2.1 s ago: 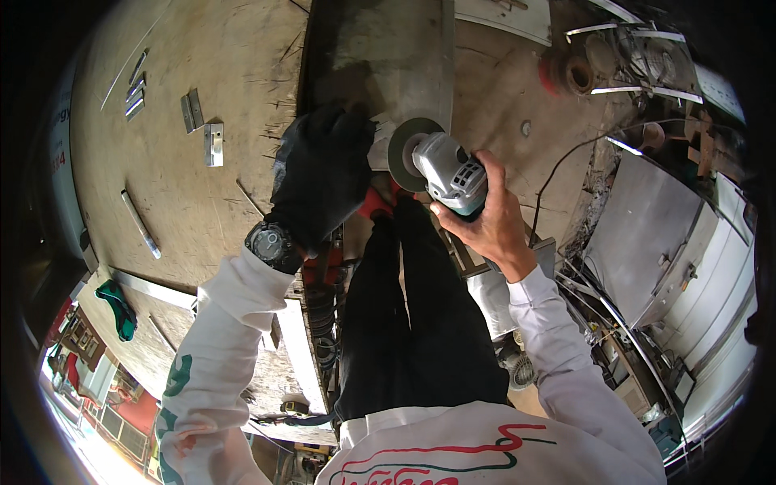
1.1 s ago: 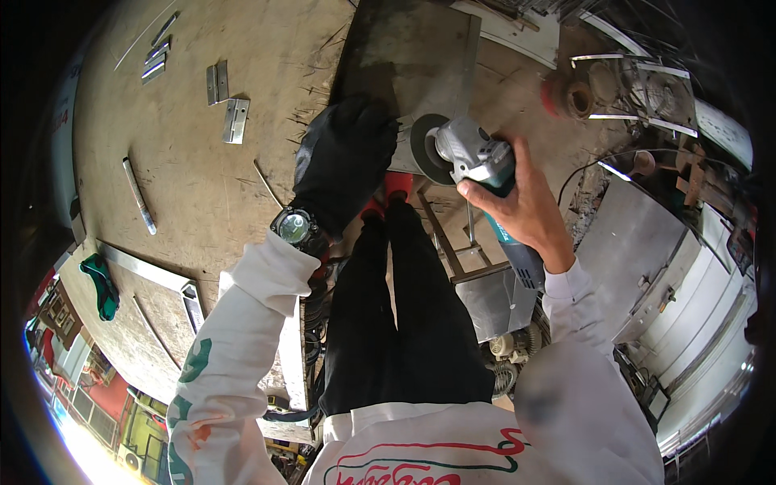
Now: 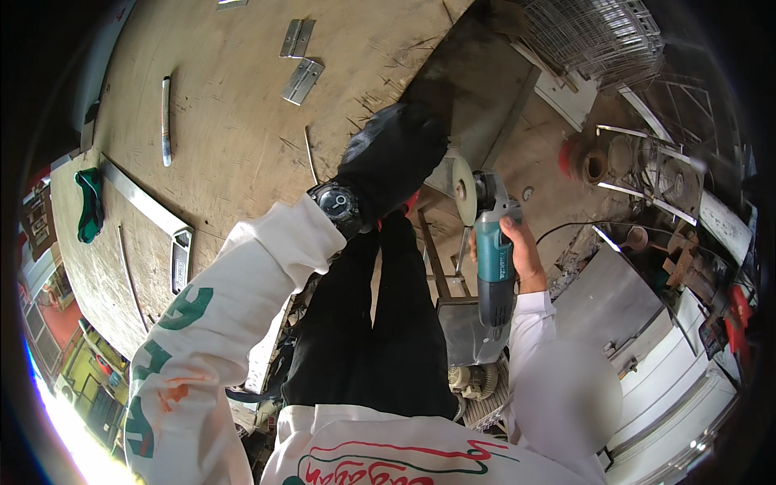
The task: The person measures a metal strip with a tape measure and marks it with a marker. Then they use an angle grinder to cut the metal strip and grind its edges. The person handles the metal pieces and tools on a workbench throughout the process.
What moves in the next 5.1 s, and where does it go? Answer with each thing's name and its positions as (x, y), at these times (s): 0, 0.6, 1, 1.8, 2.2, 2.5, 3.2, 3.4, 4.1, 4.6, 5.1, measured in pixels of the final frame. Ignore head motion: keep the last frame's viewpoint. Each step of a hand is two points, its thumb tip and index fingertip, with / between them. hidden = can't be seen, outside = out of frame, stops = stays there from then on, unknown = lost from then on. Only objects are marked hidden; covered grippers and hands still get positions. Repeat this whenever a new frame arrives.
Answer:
teal angle grinder: (491, 236) (500, 201) (485, 214) (494, 254) (491, 252) (501, 241) (500, 204) (501, 192) (482, 204) (481, 202) (517, 248)
small metal hinge plate: hidden hidden (437, 143) (429, 133) (422, 141) (437, 133) (437, 127) (435, 128) (435, 131) (432, 130) hidden
left hand: (436, 149)/(435, 140) (424, 153)/(437, 143) (424, 155)/(436, 144) (446, 123)/(456, 125) (422, 128)/(445, 121) (433, 135)/(448, 127) (415, 142)/(435, 129) (414, 139)/(434, 126) (419, 137)/(431, 128) (418, 135)/(429, 122) (437, 160)/(433, 127)
right hand: (504, 217)/(481, 214) (486, 195)/(521, 173) (465, 225)/(510, 198) (477, 266)/(522, 243) (473, 264)/(517, 240) (480, 249)/(522, 225) (478, 204)/(518, 177) (480, 193)/(519, 165) (462, 221)/(515, 186) (463, 219)/(513, 179) (505, 265)/(542, 215)

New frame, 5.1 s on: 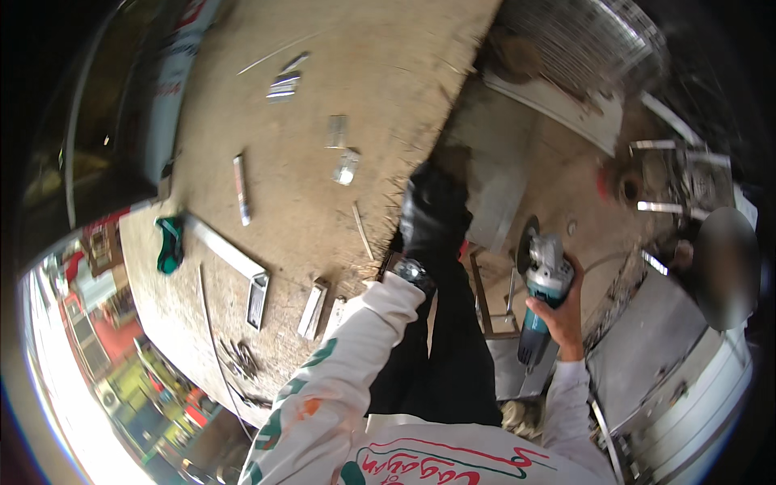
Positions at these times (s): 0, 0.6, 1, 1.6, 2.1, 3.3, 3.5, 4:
teal angle grinder: (543, 285) (572, 293) (609, 288) (456, 74) (428, 31) (393, 38) stops
left hand: (467, 214)/(460, 187) (359, 199)/(349, 182) (542, 414)/(560, 384) (396, 314)/(387, 273) (370, 361)/(363, 353) (454, 199)/(447, 184) (458, 195)/(463, 203) (453, 187)/(449, 175)
right hand: (529, 301)/(563, 252) (553, 310)/(593, 253) (666, 303)/(579, 239) (441, 119)/(457, 97) (427, 63)/(443, 27) (534, 293)/(533, 294) (548, 320)/(547, 323) (558, 279)/(557, 281)

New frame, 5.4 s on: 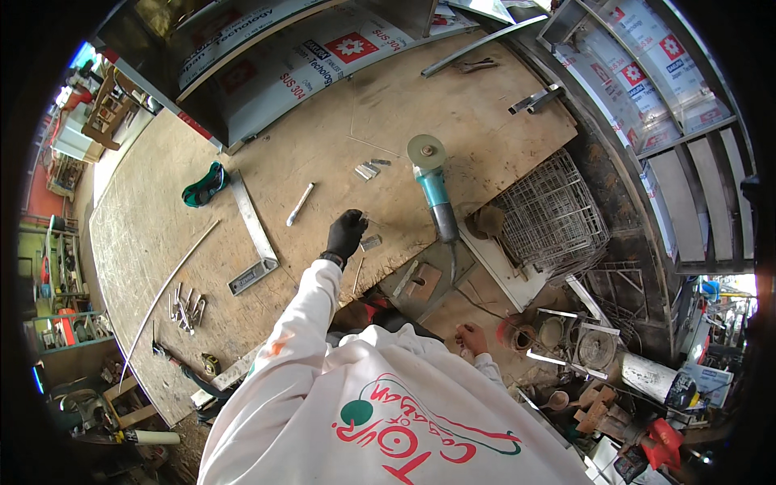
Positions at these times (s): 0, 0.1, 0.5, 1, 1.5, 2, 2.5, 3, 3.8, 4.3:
small metal hinge plate: (364, 218) (361, 216) hidden hidden hidden (385, 254) (324, 263) hidden hidden hidden
small metal hinge plate: (371, 242) (371, 242) (375, 240) (366, 222) (357, 236) (346, 252) (332, 274) hidden hidden (288, 275)
left hand: (363, 223)/(364, 216) (358, 220)/(359, 213) (375, 245)/(371, 235) (366, 224)/(370, 220) (355, 224)/(359, 231) (367, 244)/(386, 229) (327, 254)/(341, 235) (282, 249)/(304, 269) (258, 240)/(311, 255) (275, 249)/(328, 264)
right hand: (456, 324)/(456, 330) (454, 317)/(453, 323) (435, 296)/(436, 299) (448, 319)/(449, 324) (444, 332)/(444, 338) (391, 264)/(401, 266) (349, 270)/(353, 269) (312, 258)/(310, 245) (289, 264)/(287, 251) (302, 269)/(304, 254)

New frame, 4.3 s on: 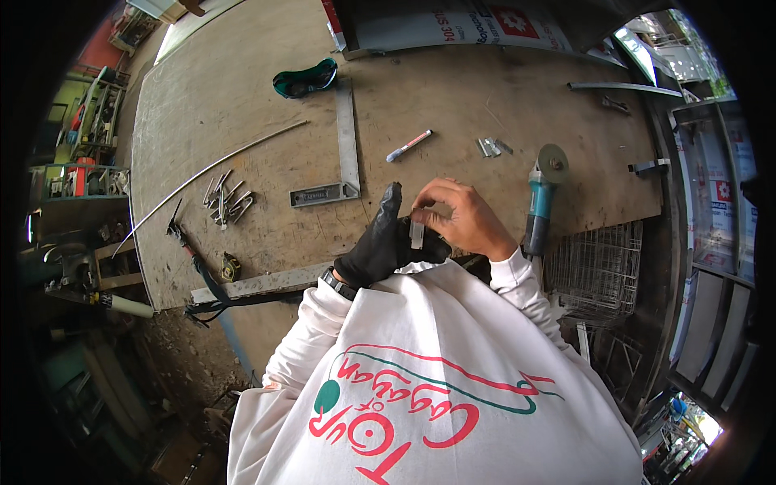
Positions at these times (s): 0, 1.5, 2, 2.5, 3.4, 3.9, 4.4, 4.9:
small metal hinge plate: hidden (368, 204) (365, 212) (356, 215) (364, 197) (360, 212) (364, 217) (369, 214)
small metal hinge plate: (417, 233) (375, 212) hidden hidden (378, 208) hidden hidden hidden
left hand: (391, 188)/(438, 230) (347, 185)/(384, 197) (362, 196)/(378, 204) (351, 196)/(365, 203) (371, 198)/(383, 196) (355, 207)/(368, 206) stops
right hand: (414, 225)/(421, 209) (434, 198)/(443, 197) (485, 149)/(495, 143) (473, 159)/(478, 153) (497, 151)/(500, 143) (500, 149)/(504, 145) (480, 155)/(485, 151) (479, 153)/(487, 151)

